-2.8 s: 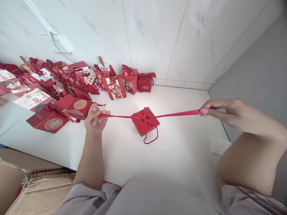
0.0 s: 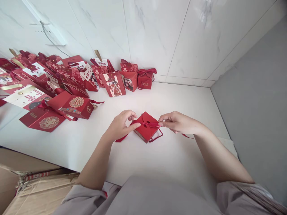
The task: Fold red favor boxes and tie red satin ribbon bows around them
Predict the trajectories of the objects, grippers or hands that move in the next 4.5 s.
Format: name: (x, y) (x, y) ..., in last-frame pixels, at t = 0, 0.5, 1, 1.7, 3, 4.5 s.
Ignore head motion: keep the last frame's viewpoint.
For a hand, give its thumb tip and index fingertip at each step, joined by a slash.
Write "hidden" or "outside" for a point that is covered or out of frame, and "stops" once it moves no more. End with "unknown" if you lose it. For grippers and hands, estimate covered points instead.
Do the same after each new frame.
red favor box with cord handle: (147, 127) (147, 127) (147, 127) (144, 128) (147, 136) (146, 131)
red satin ribbon: (148, 124) (148, 124) (149, 123) (147, 124) (148, 131) (147, 122)
left hand: (138, 123)/(137, 120) (139, 123)/(140, 120) (140, 121)/(133, 127) (130, 128)/(135, 122) (138, 129)/(141, 133) (143, 122)/(147, 125)
right hand: (159, 124)/(161, 130) (160, 125)/(163, 131) (159, 123)/(163, 130) (158, 123)/(162, 130) (164, 126)/(160, 130) (152, 124)/(146, 125)

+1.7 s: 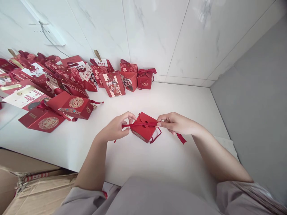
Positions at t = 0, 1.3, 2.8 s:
red favor box with cord handle: (144, 128) (147, 136) (146, 131)
red satin ribbon: (147, 124) (148, 131) (147, 122)
left hand: (130, 129)/(135, 122) (138, 129)/(141, 133) (143, 122)/(147, 125)
right hand: (158, 123)/(162, 130) (164, 126)/(160, 130) (152, 124)/(146, 125)

